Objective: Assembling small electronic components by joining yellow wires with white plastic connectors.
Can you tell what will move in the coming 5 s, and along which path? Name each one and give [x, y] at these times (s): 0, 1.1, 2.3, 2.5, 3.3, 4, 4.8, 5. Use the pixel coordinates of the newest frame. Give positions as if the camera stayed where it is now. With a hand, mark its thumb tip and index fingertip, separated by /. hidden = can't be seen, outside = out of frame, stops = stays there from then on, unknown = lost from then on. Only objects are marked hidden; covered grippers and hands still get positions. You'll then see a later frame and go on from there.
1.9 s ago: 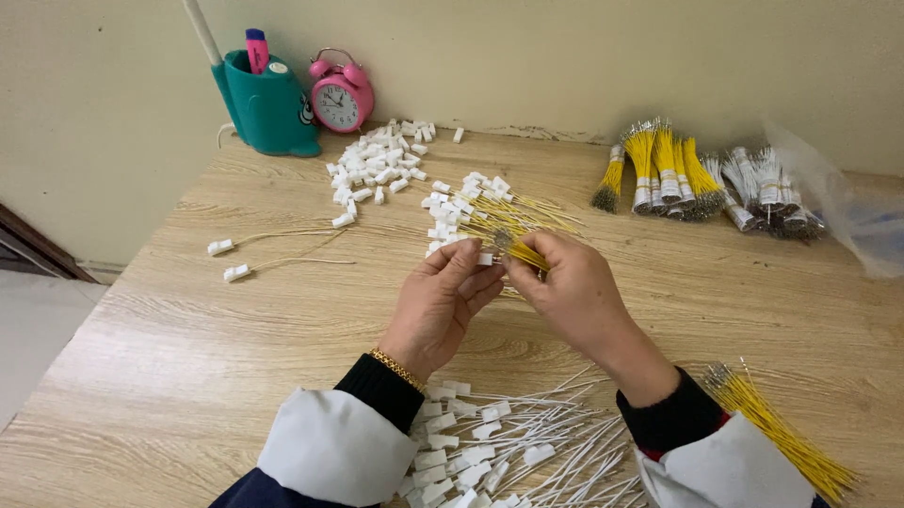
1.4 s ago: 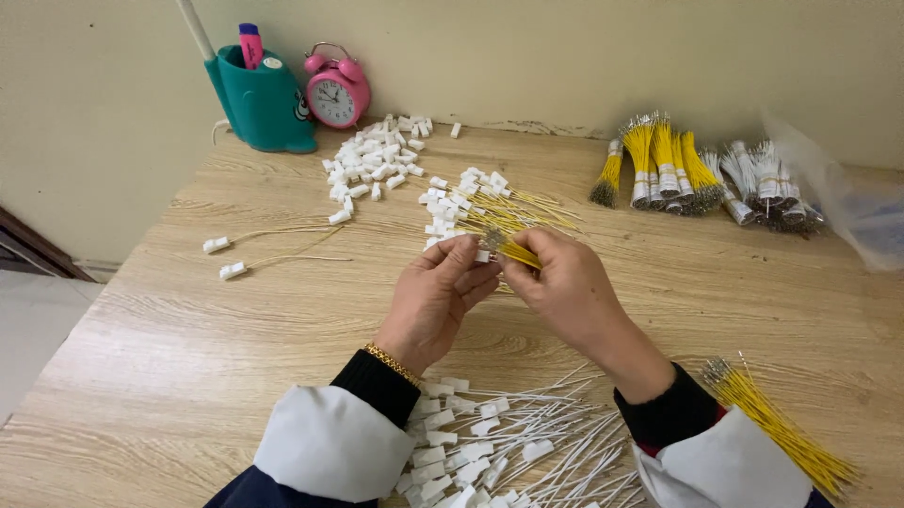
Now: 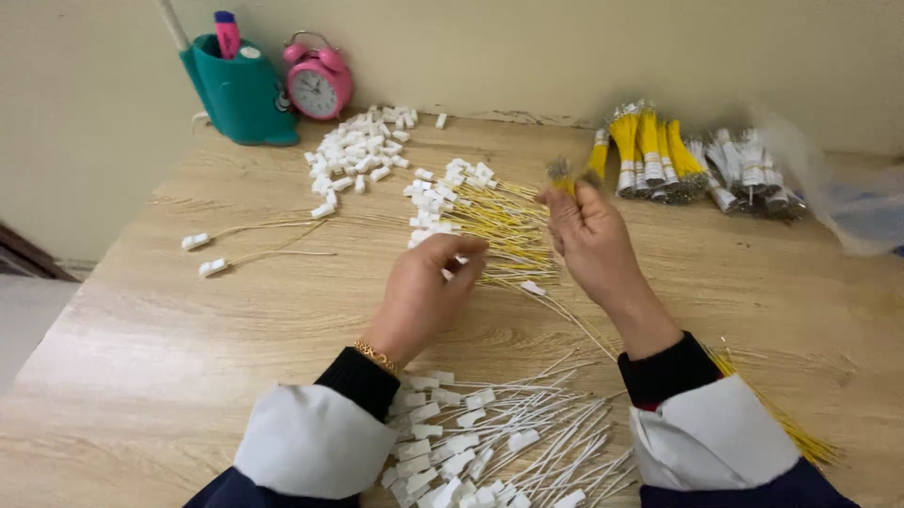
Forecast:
bunch of yellow wires with metal tips: [565, 185] [530, 213] [499, 236] [505, 232] [508, 225] [508, 224] [521, 222] [520, 231]
white connector with wire lead: hidden hidden hidden hidden [425, 376] [426, 373] [450, 243] [450, 246]
left hand: [483, 262]/[486, 244] [466, 241]/[467, 224] [474, 238]/[476, 240] [475, 241]/[476, 245] [418, 348]/[423, 332] [427, 387]/[428, 365] [446, 247]/[454, 230] [447, 252]/[457, 235]
right hand: [554, 188]/[539, 207] [520, 217]/[519, 233] [488, 237]/[492, 257] [488, 238]/[494, 253] [492, 231]/[506, 254] [491, 234]/[500, 252] [504, 252]/[512, 264] [500, 259]/[510, 271]

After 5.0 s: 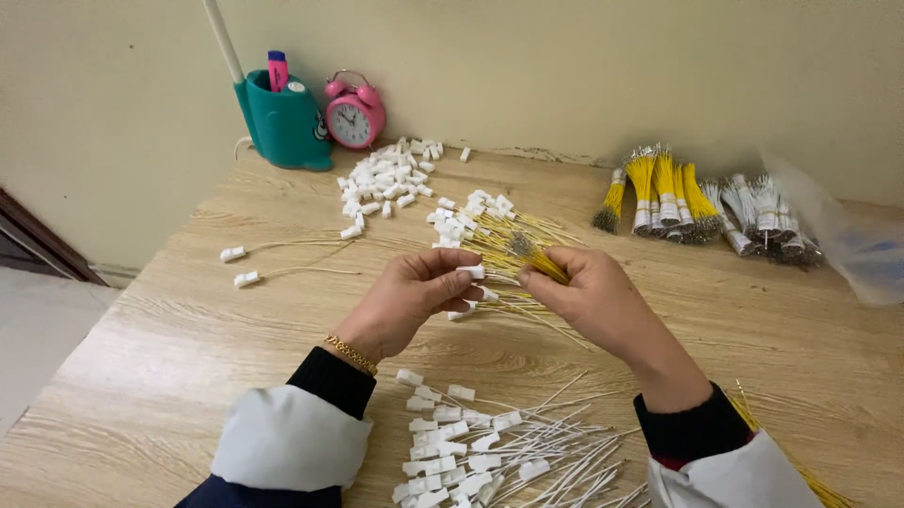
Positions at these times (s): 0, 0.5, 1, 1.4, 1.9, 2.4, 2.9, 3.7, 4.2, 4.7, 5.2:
bunch of yellow wires with metal tips: [541, 261] [534, 268] [533, 270] [529, 274] [536, 260] [617, 214] [600, 221] [533, 286] [536, 288] [583, 249] [533, 271]
white connector with wire lead: [472, 272] [479, 279] [485, 280] [488, 284] [486, 276] [457, 269] hidden hidden hidden hidden hidden
white connector with wire lead: hidden hidden hidden hidden hidden [461, 392] [460, 350] [460, 276] [461, 276] [466, 276] [475, 281]
left hand: [470, 277]/[479, 262] [474, 281]/[481, 268] [476, 280]/[487, 270] [480, 281]/[487, 272] [480, 280]/[485, 268] [469, 282]/[467, 253] [483, 396]/[472, 376] [475, 285]/[477, 269] [474, 282]/[478, 279] [477, 278]/[482, 277] [472, 280]/[481, 270]
right hand: [521, 287]/[530, 299] [521, 287]/[537, 295] [520, 288]/[535, 296] [511, 293]/[518, 299] [531, 268]/[534, 279] [609, 221]/[618, 246] [588, 222]/[578, 242] [515, 289]/[540, 317] [523, 298]/[547, 318] [549, 264]/[555, 260] [513, 291]/[511, 288]

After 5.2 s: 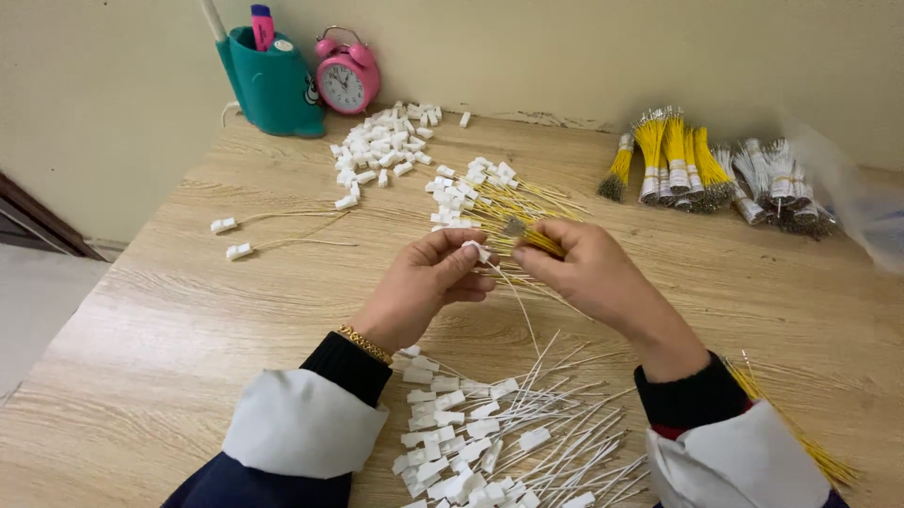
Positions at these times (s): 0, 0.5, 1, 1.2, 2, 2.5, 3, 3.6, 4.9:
bunch of yellow wires with metal tips: [537, 240] [539, 242] [536, 243] [534, 242] [525, 245] [540, 244] [605, 220] [529, 243] [579, 234]
white connector with wire lead: [476, 251] [473, 249] [476, 250] [475, 250] [484, 256] [486, 255] [456, 235] hidden hidden
white connector with wire lead: hidden hidden hidden hidden [414, 354] [414, 354] [414, 354] [411, 349] [480, 257]
left hand: [473, 250]/[482, 240] [467, 249]/[476, 234] [469, 252]/[478, 233] [471, 255]/[477, 235] [479, 260]/[488, 240] [484, 261]/[491, 239] [458, 244]/[456, 222] [409, 352]/[414, 336] [477, 259]/[484, 241]
right hand: [515, 261]/[513, 258] [516, 261]/[516, 259] [517, 257]/[522, 257] [516, 259]/[519, 260] [514, 262]/[513, 265] [523, 270]/[530, 273] [595, 228]/[585, 239] [529, 250]/[530, 264] [571, 243]/[568, 252]

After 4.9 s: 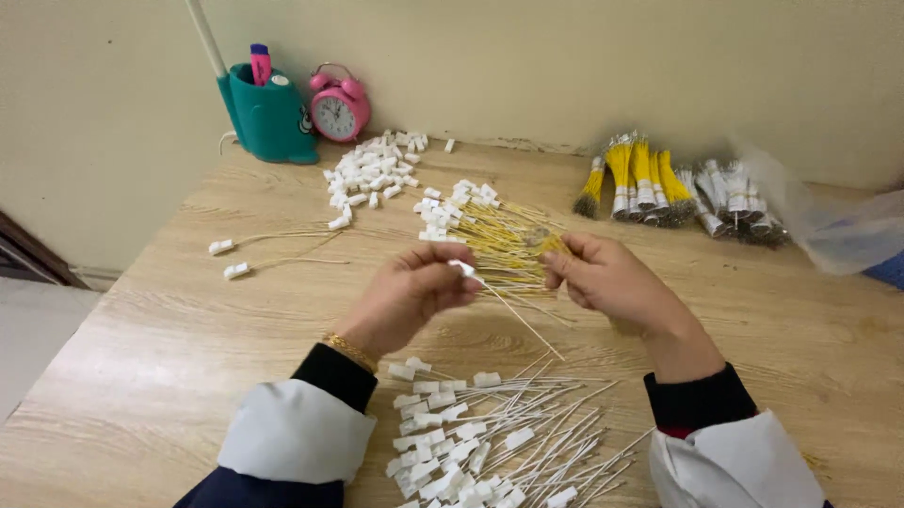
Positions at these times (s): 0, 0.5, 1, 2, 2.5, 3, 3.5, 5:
bunch of yellow wires with metal tips: [552, 247] [520, 264] [523, 262] [534, 261] [527, 264] [525, 265] [521, 265] [533, 251]
white connector with wire lead: [462, 268] [493, 278] [489, 278] [489, 272] [493, 275] [497, 276] [496, 278] hidden
left hand: [461, 272]/[467, 256] [492, 266]/[494, 272] [488, 261]/[490, 271] [479, 267]/[488, 253] [481, 270]/[485, 256] [485, 271]/[488, 261] [486, 271]/[492, 266] [492, 386]/[483, 377]
right hand: [546, 255]/[544, 264] [513, 272]/[518, 288] [507, 281]/[509, 271] [520, 275]/[522, 277] [512, 281]/[515, 284] [514, 280]/[518, 281] [510, 281]/[509, 284] [528, 256]/[533, 275]

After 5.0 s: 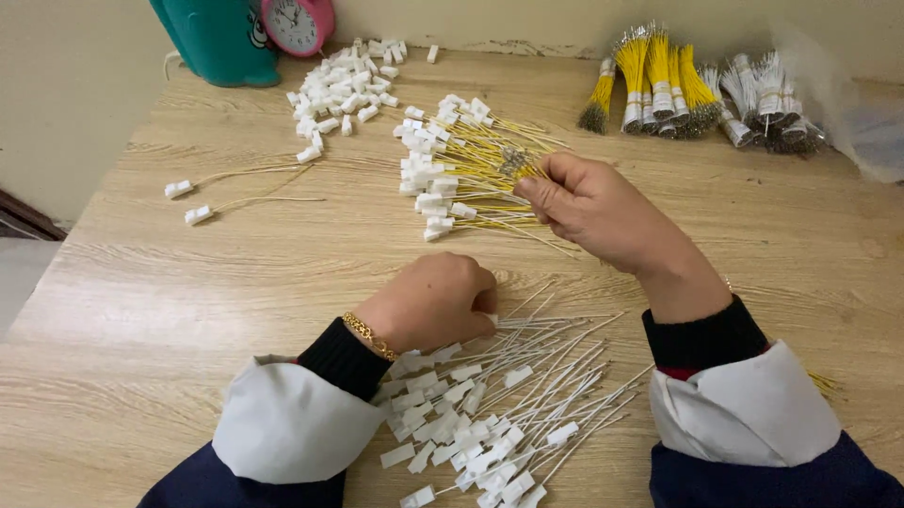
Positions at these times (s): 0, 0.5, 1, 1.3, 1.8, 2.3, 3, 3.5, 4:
bunch of yellow wires with metal tips: [530, 171] [518, 191] [512, 198] [518, 187] [523, 184] [525, 182] [524, 188] [519, 192] [515, 193]
white connector with wire lead: [489, 320] [470, 215] [471, 207] [470, 206] [469, 203] [469, 203] [471, 205] [478, 208] [483, 210]
left hand: [488, 324]/[478, 315] [468, 203]/[473, 200] [477, 204]/[475, 205] [475, 203]/[476, 206] [461, 192]/[471, 187] [458, 189]/[470, 184] [457, 194]/[469, 187] [466, 199]/[471, 189] [476, 205]/[475, 197]
right hand: [523, 177]/[530, 200] [511, 204]/[524, 220] [504, 214]/[514, 219] [502, 209]/[509, 210] [504, 202]/[503, 202] [501, 195]/[502, 203] [510, 209]/[520, 220] [510, 211]/[521, 224] [501, 209]/[514, 221]

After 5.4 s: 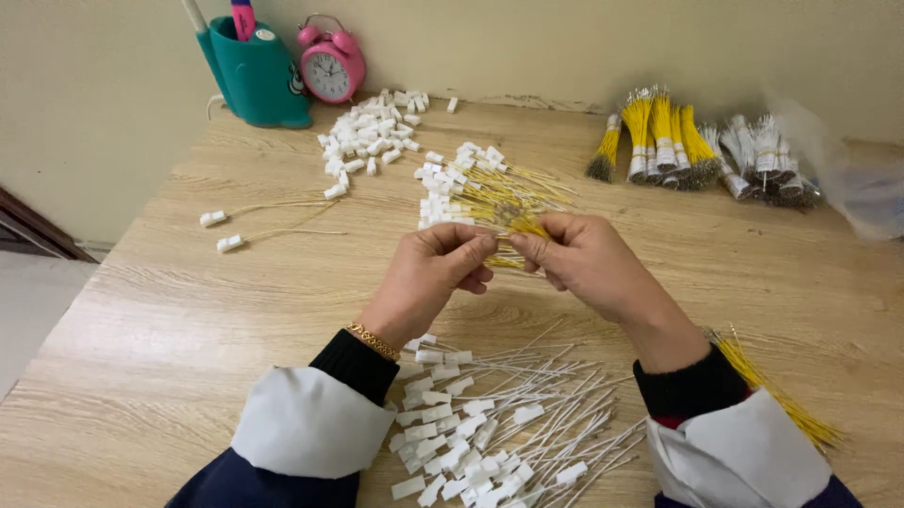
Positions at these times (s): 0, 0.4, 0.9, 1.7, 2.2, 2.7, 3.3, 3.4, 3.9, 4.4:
white connector with wire lead: [459, 357] [459, 357] [466, 359] [474, 254] stops
left hand: [492, 240]/[492, 238] [459, 323]/[464, 310] [471, 367]/[459, 354] [465, 259]/[471, 252] [465, 250]/[474, 246] [460, 242]/[469, 242] stops
right hand: [513, 234]/[518, 251] [513, 245]/[516, 254] [509, 246]/[518, 258] [498, 253]/[508, 259] [512, 260]/[514, 259] [518, 256]/[523, 265] [510, 261]/[513, 265] [508, 262]/[510, 264] [507, 262]/[515, 269] [511, 258]/[515, 259]

